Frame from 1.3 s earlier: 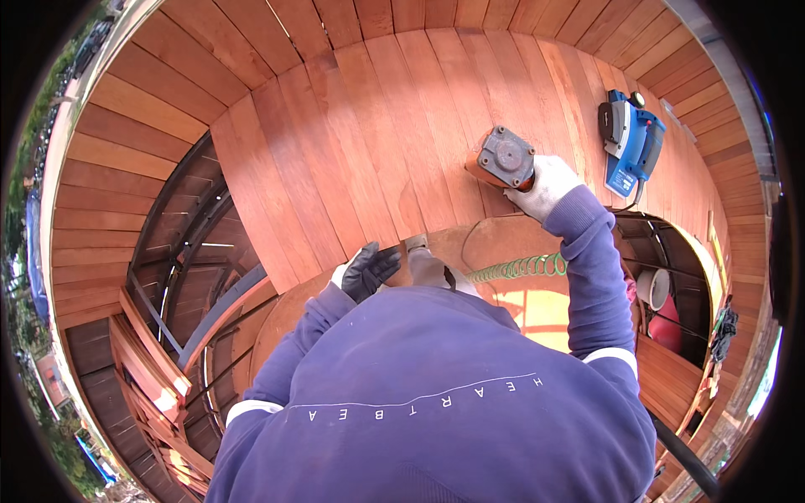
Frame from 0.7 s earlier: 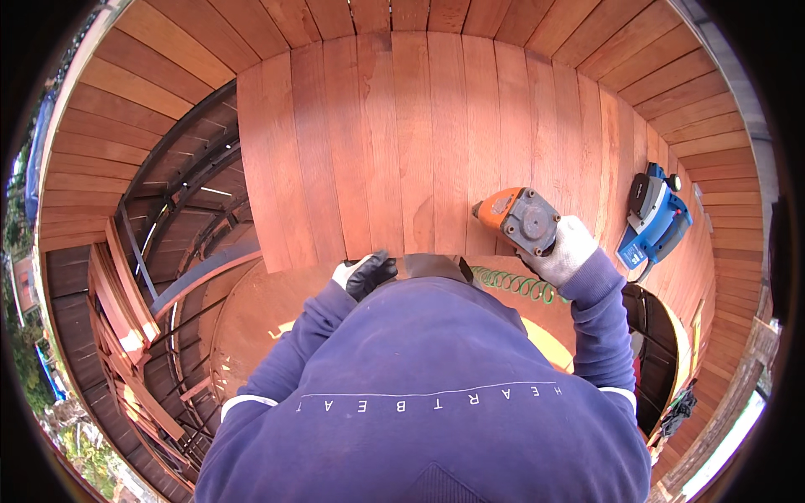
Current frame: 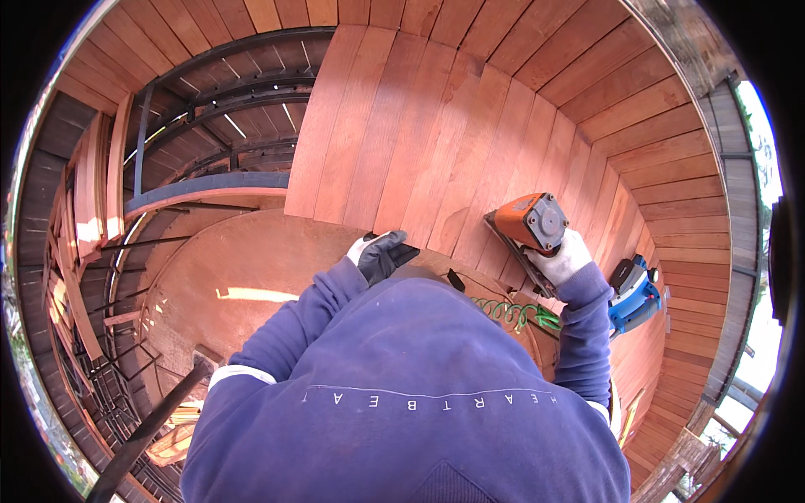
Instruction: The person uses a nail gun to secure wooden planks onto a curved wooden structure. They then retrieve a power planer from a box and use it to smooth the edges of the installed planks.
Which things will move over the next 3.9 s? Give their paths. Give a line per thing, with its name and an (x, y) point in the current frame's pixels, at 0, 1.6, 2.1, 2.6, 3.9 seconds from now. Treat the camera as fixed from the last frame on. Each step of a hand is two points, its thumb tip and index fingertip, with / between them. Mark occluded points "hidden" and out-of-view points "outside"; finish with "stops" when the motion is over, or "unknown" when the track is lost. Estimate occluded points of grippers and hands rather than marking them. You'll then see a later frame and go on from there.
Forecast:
orange pneumatic nail gun: (528, 226) (607, 205) (601, 214) (585, 220) (456, 216)
left hand: (397, 235)/(402, 232) (258, 157)/(256, 144) unknown
right hand: (528, 253)/(530, 234) (605, 225)/(620, 212) (593, 221)/(616, 207) (580, 236)/(596, 216) (466, 252)/(460, 227)

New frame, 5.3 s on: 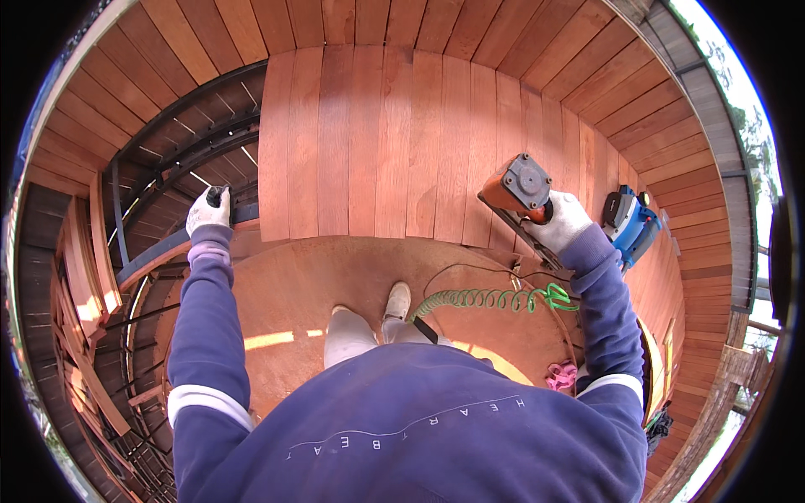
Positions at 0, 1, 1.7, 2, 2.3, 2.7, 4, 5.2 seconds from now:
orange pneumatic nail gun: (518, 194) (537, 181) (472, 195) (468, 194) (461, 192) (446, 189) (531, 210) (351, 35)
left hand: (225, 186)/(219, 193) (402, 233)/(406, 231) (409, 232)/(409, 238) (410, 232)/(408, 241) (411, 231)/(410, 240) (408, 232)/(410, 236) (272, 158)/(251, 153) (309, 141)/(293, 147)
right hand: (523, 223)/(523, 201) (538, 207)/(541, 196) (483, 228)/(482, 208) (480, 227)/(478, 207) (475, 224)/(471, 204) (462, 221)/(459, 201) (525, 237)/(528, 213) (350, 47)/(358, 34)

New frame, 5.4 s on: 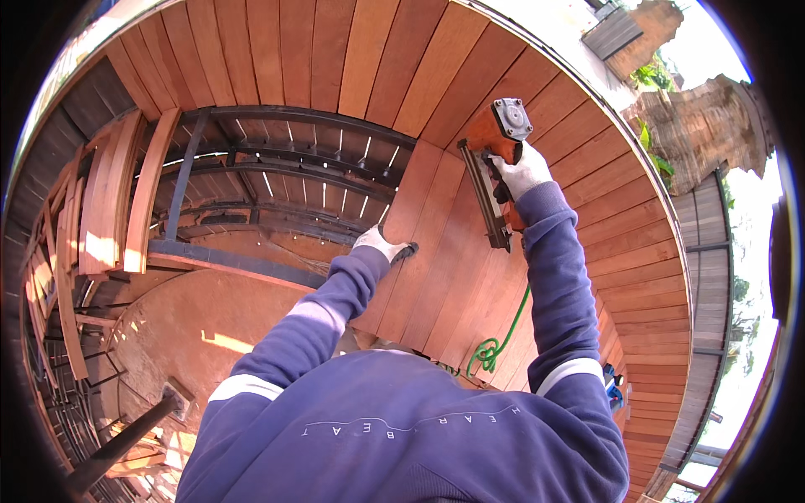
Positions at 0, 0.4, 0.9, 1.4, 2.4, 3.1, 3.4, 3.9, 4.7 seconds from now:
orange pneumatic nail gun: (496, 151) (492, 151) (476, 156) (492, 159) (684, 412) (501, 165) (484, 162) (484, 158) (491, 166)
left hand: (414, 246)/(393, 233) (417, 250)/(392, 232) (437, 251)/(436, 209) (445, 246)/(443, 205) (448, 246)/(449, 207) (454, 254)/(453, 216) (456, 257)/(453, 218) (464, 246)/(459, 205) (464, 242)/(462, 202)
right hand: (489, 161)/(497, 155) (481, 159)/(493, 154) (474, 171)/(483, 166) (491, 177)/(499, 167) (666, 437)/(687, 429) (504, 189)/(506, 174) (487, 180)/(490, 169) (487, 178)/(488, 165) (496, 181)/(492, 171)

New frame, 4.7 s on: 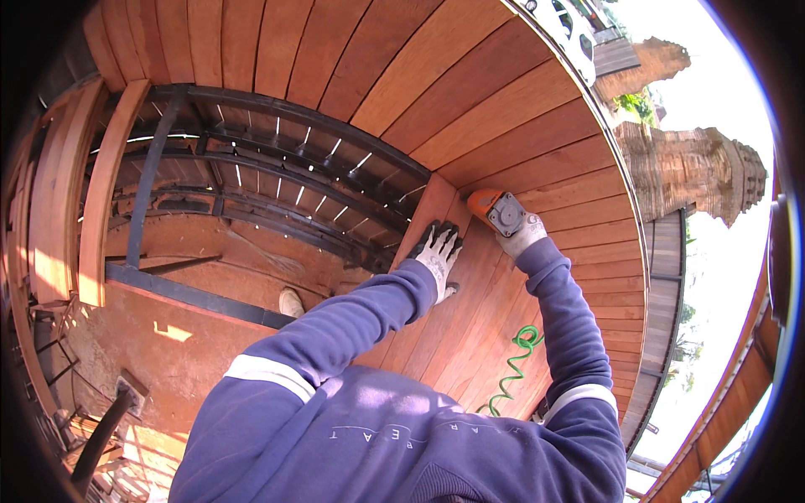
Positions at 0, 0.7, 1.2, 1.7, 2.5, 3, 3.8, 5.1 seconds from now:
orange pneumatic nail gun: (497, 211) (495, 210) (495, 205) (496, 203) (510, 261) (513, 332) (481, 334) (497, 339)
right hand: (499, 229)/(496, 216) (499, 231)/(496, 217) (501, 225)/(499, 212) (502, 223)/(502, 210) (508, 281)/(512, 269) (507, 351)/(513, 345) (469, 351)/(492, 329) (335, 436)/(338, 436)

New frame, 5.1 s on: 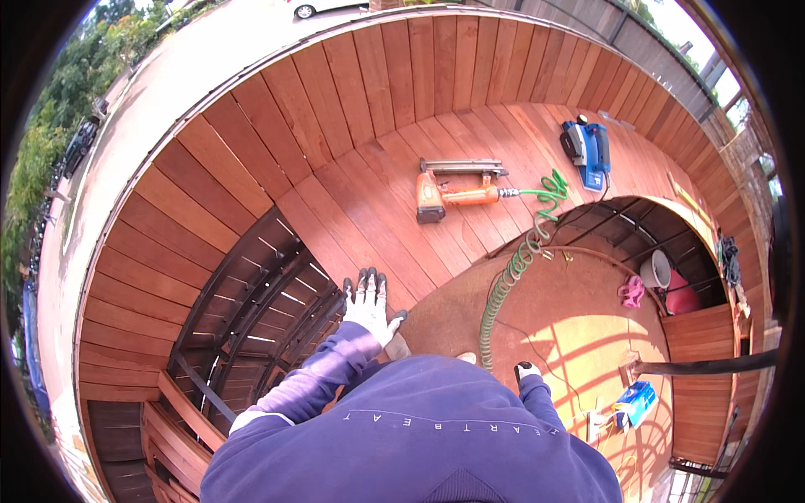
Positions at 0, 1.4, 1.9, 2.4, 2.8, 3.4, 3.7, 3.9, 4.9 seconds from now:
left hand: (404, 316)/(384, 276) (505, 327)/(495, 319) (562, 391)/(556, 385) (632, 408)/(627, 407) (641, 414)/(637, 412) (648, 421)/(651, 422) (637, 404)/(637, 401) (631, 404)/(630, 403) (628, 397)/(630, 394)
right hand: (513, 370)/(517, 368) (466, 463)/(457, 463) (503, 467)/(499, 467) (585, 477)/(581, 475) (611, 447)/(608, 447) (640, 418)/(638, 415) (630, 423)/(627, 424) (630, 415)/(628, 416) (646, 433)/(646, 434)

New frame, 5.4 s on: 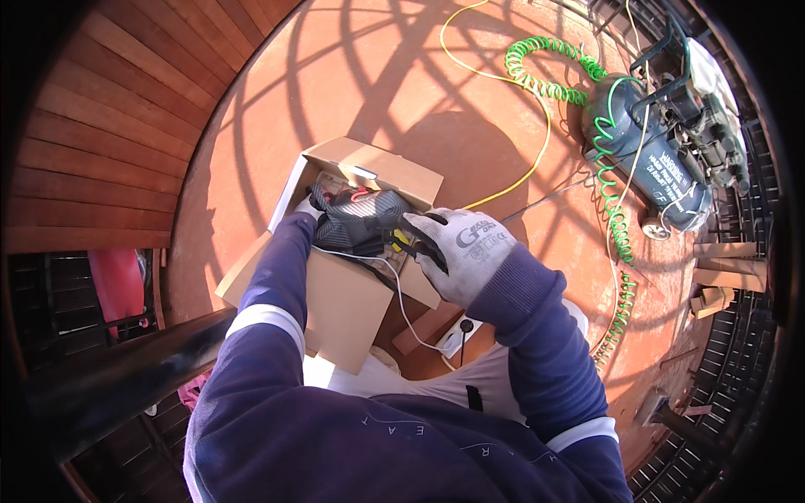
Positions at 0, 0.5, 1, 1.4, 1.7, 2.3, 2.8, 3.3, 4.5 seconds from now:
black smartphone in a clamp grip: hidden hidden (292, 188) (353, 220) (363, 213) (362, 219) (373, 226) (375, 226) (366, 220)
left hand: (333, 207)/(329, 189) (329, 211)/(322, 198) (266, 210)/(256, 196) (339, 279)/(319, 256) (367, 292)/(340, 256) (373, 301)/(343, 263) (392, 301)/(366, 266) (393, 299)/(367, 264) (380, 282)/(361, 241)
right hand: (422, 253)/(420, 220) (421, 235)/(420, 207) (375, 217)/(377, 207) (384, 182)/(379, 150) (396, 200)/(385, 148) (387, 204)/(371, 161) (395, 200)/(374, 172) (394, 200)/(375, 175) (379, 204)/(366, 173)

